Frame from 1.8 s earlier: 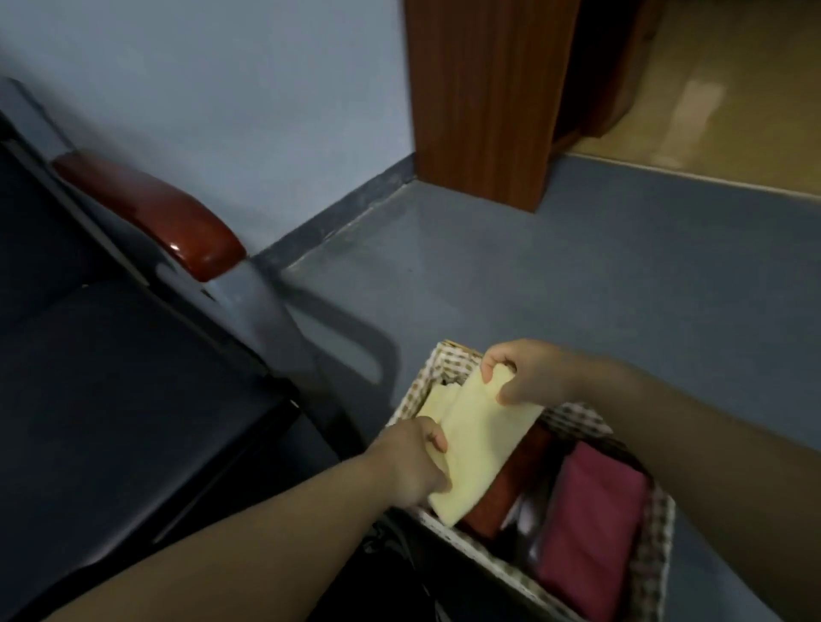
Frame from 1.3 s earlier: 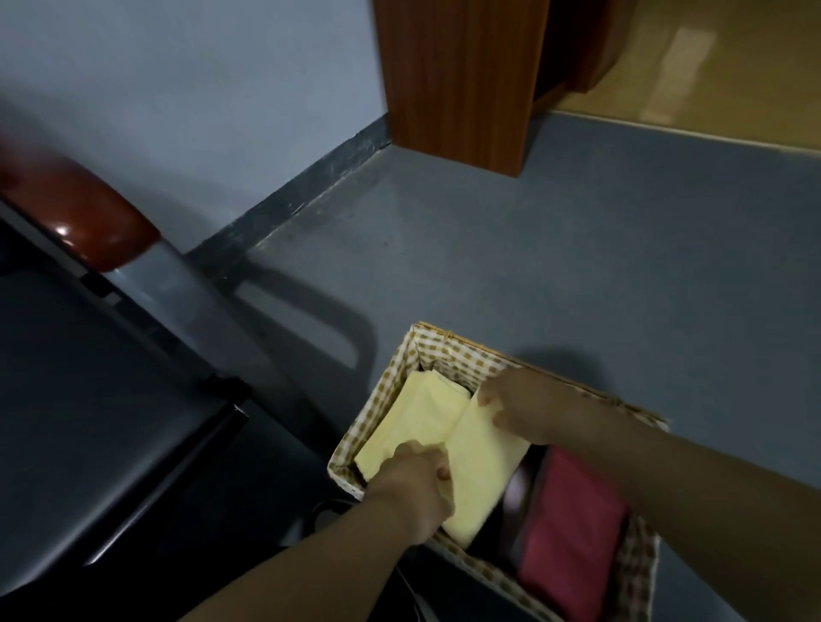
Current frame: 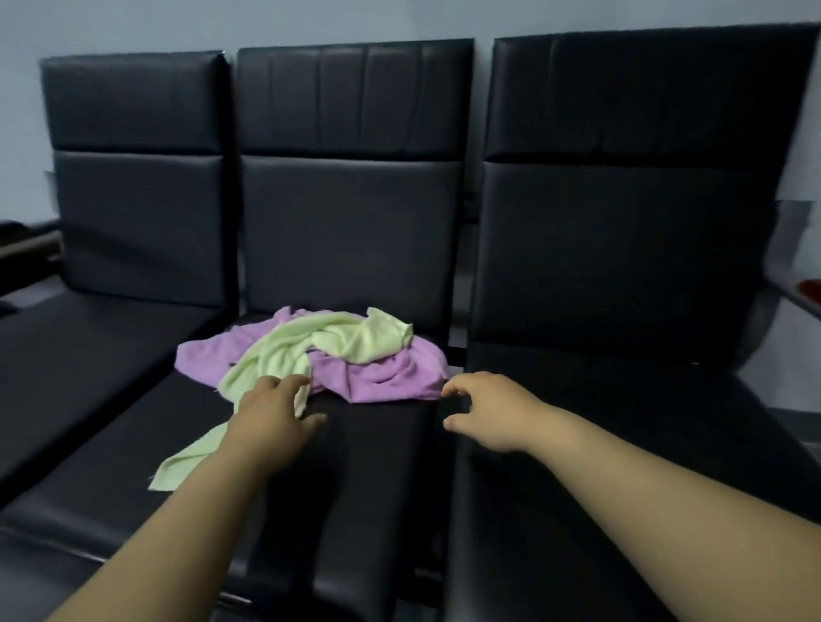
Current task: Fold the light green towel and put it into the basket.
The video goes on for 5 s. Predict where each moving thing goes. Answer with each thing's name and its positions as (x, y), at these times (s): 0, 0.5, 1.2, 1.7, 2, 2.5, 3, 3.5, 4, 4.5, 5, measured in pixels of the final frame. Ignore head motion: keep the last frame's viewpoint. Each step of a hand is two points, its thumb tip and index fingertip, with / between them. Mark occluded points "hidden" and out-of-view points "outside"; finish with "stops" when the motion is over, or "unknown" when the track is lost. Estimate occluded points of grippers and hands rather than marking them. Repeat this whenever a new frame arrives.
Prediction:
light green towel: (301, 346) (290, 364) (528, 339) (631, 431) (618, 434) (593, 434) (611, 524) (592, 501) (596, 451) (603, 448) (621, 436)
left hand: (326, 418)/(307, 379) (284, 403)/(280, 389) (493, 323)/(492, 309) (593, 515)/(591, 477) (551, 496)/(564, 481) (510, 486)/(528, 446) (506, 488)/(507, 474) (485, 415)/(494, 401) (526, 474)/(529, 459) (479, 454)/(482, 436) (517, 471)/(524, 468)
right hand: (444, 422)/(440, 394) (351, 351)/(344, 333) (572, 277)/(565, 269) (669, 508)/(650, 470) (644, 504)/(618, 464) (598, 441)/(584, 423) (589, 479)/(587, 479) (579, 448)/(585, 442) (618, 424)/(605, 414) (552, 501)/(527, 484) (606, 457)/(591, 459)

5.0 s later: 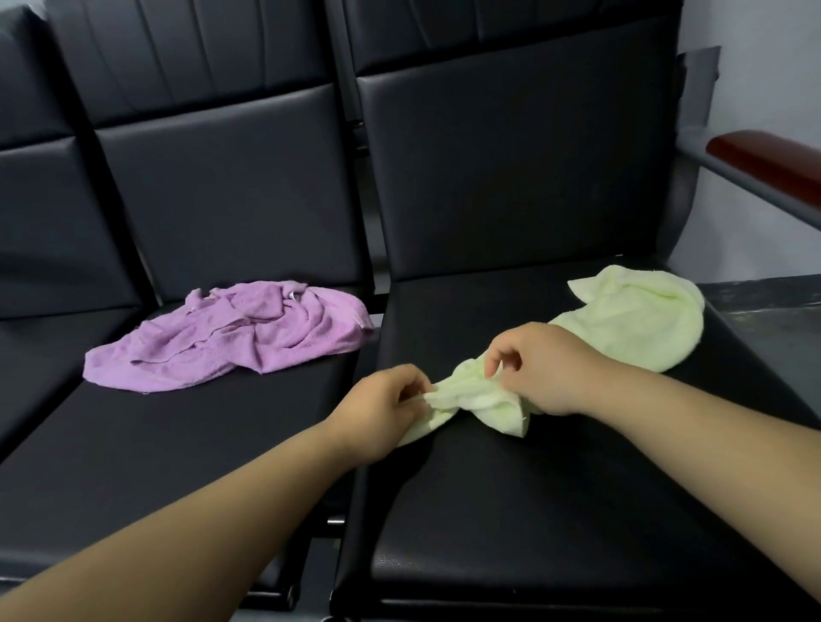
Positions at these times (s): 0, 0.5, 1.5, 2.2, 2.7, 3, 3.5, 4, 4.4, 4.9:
light green towel: (552, 346) (539, 355) (530, 352) (528, 397) (527, 395) (523, 366) (526, 359) (509, 357) (503, 366) (504, 351)
left hand: (425, 405)/(429, 402) (416, 383)/(415, 376) (415, 420)/(419, 404) (471, 330)/(478, 325) (461, 343)/(473, 337) (438, 337)/(453, 334) (456, 378)/(470, 373) (453, 339)/(458, 333) (430, 345)/(445, 345) (418, 332)/(427, 336)
right hand: (508, 373)/(489, 378) (473, 420)/(450, 415) (495, 402)/(471, 409) (556, 344)/(540, 344) (557, 355)/(545, 362) (527, 302)/(522, 296) (565, 291)/(538, 298) (554, 329)/(537, 341) (522, 334)/(515, 329) (536, 310)/(530, 307)

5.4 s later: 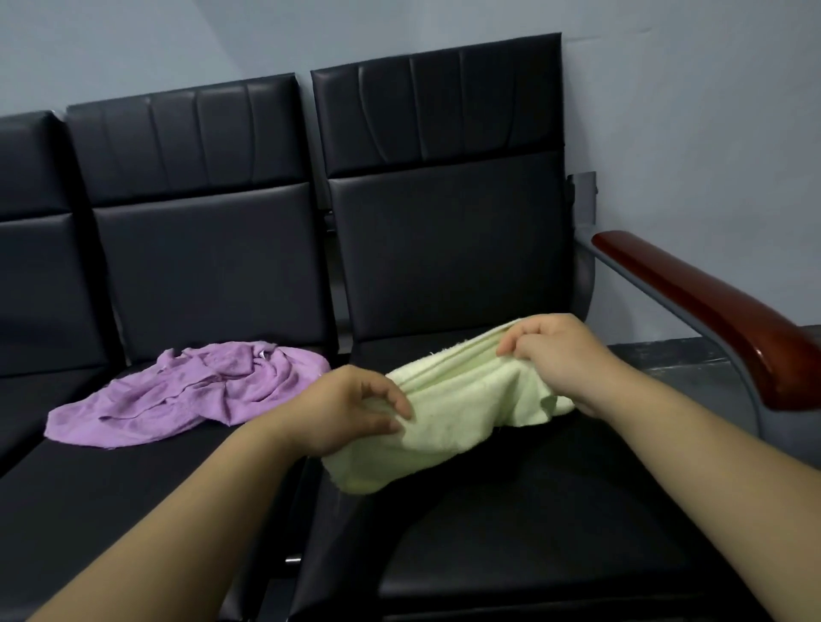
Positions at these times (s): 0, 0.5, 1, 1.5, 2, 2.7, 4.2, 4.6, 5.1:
light green towel: (449, 404) (435, 281) (421, 344) (452, 336) (403, 335) (415, 281) (452, 500) (452, 494) (452, 492)
left hand: (399, 425)/(407, 417) (361, 150)/(359, 129) (246, 131)/(246, 110) (245, 152)/(232, 127) (308, 244)/(327, 226) (317, 321)/(329, 305) (339, 425)/(339, 427) (349, 422)/(340, 428) (342, 428)/(338, 427)
right hand: (515, 348)/(493, 356) (532, 171)/(517, 156) (546, 181)/(516, 179) (484, 185)/(454, 170) (478, 220)/(449, 215) (511, 300)/(485, 297) (467, 386)/(468, 389) (490, 392)/(477, 386) (499, 382)/(489, 373)

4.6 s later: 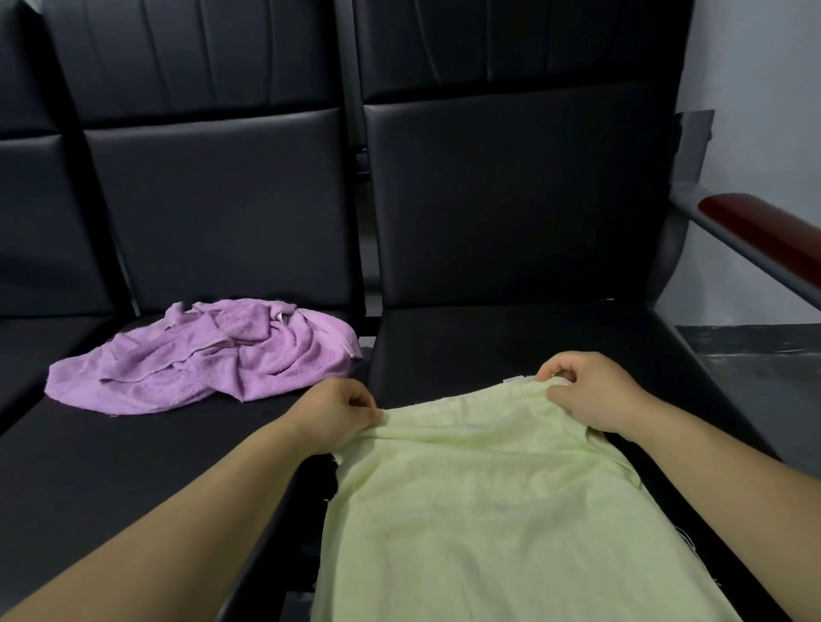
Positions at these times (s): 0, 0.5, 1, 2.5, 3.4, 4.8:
light green towel: (500, 513) (499, 509) (499, 506) (494, 479) (528, 465) (519, 417)
left hand: (380, 414)/(369, 419) (371, 418)/(366, 417) (367, 420)/(367, 414) (312, 343)/(320, 331) (345, 455)/(352, 459) (505, 426)/(499, 439)
right hand: (552, 392)/(536, 382) (564, 379)/(552, 367) (552, 384)/(543, 368) (609, 320)/(591, 313) (710, 465)/(673, 449) (599, 398)/(585, 385)

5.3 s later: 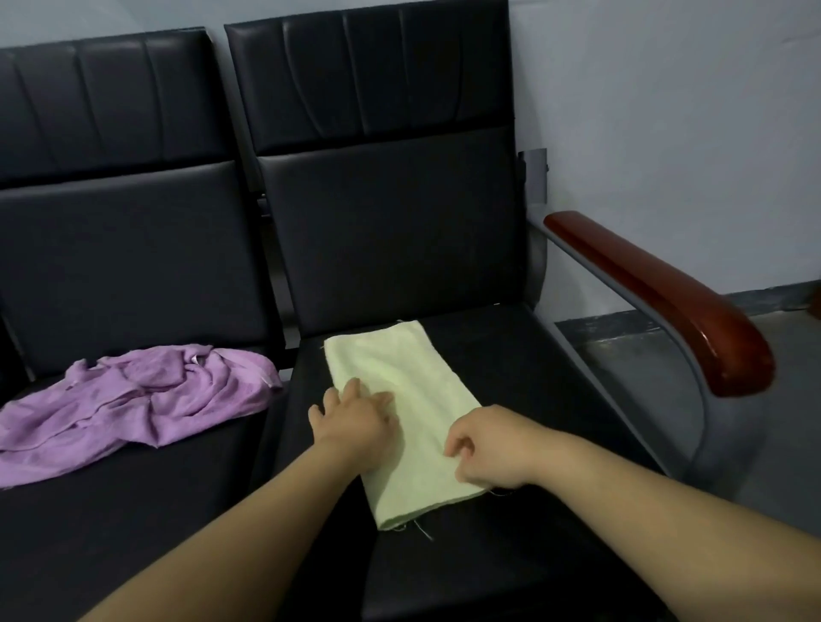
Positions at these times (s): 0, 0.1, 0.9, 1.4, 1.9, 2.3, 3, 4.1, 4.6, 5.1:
light green towel: (410, 421) (415, 419) (409, 405) (392, 399) (407, 543) (392, 495) (398, 463) (391, 488) (396, 462) (399, 452)
left hand: (394, 414)/(391, 397) (389, 426)/(389, 408) (357, 459)/(358, 458) (326, 427)/(327, 424) (318, 524)/(326, 505) (303, 441)/(307, 430) (316, 411)/(318, 397) (342, 485)/(343, 461) (336, 449)/(337, 444) (338, 440)/(337, 412)
right hand: (466, 463)/(445, 450) (459, 466)/(439, 449) (473, 465)/(463, 456) (458, 407)/(447, 398) (475, 487)/(459, 479) (432, 407)/(421, 399) (422, 386)/(420, 371) (417, 496)/(408, 460) (439, 433)/(429, 419) (435, 416)/(438, 412)

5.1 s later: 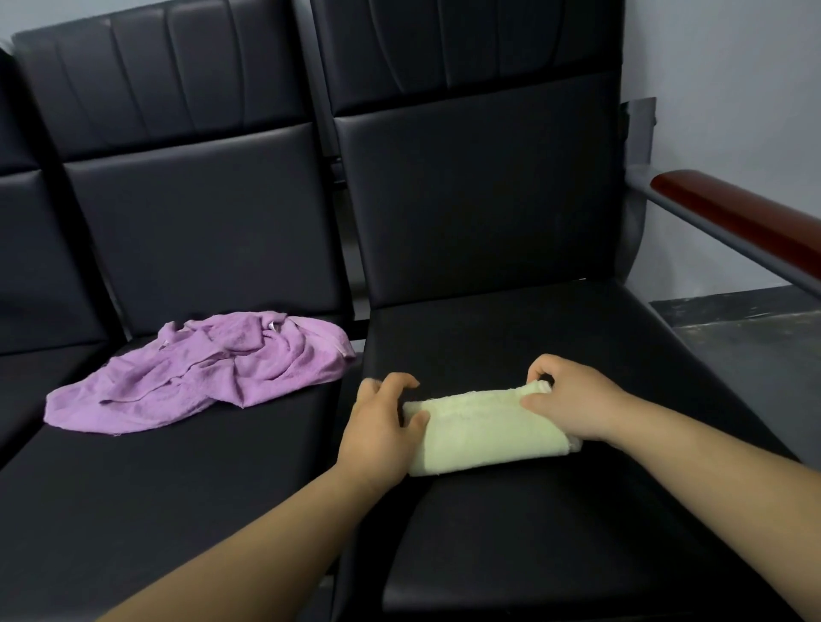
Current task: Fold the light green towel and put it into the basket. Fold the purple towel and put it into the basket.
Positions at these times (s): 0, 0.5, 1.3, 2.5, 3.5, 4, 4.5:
light green towel: (488, 430) (492, 430) (498, 438) outside outside outside hidden
left hand: (422, 412)/(420, 383) (439, 429)/(459, 414) (437, 436)/(458, 421) outside outside (707, 500)/(673, 447) (278, 477)/(258, 452)
right hand: (526, 395)/(530, 391) (533, 413)/(524, 406) (542, 425)/(523, 409) outside outside outside (396, 424)/(385, 393)

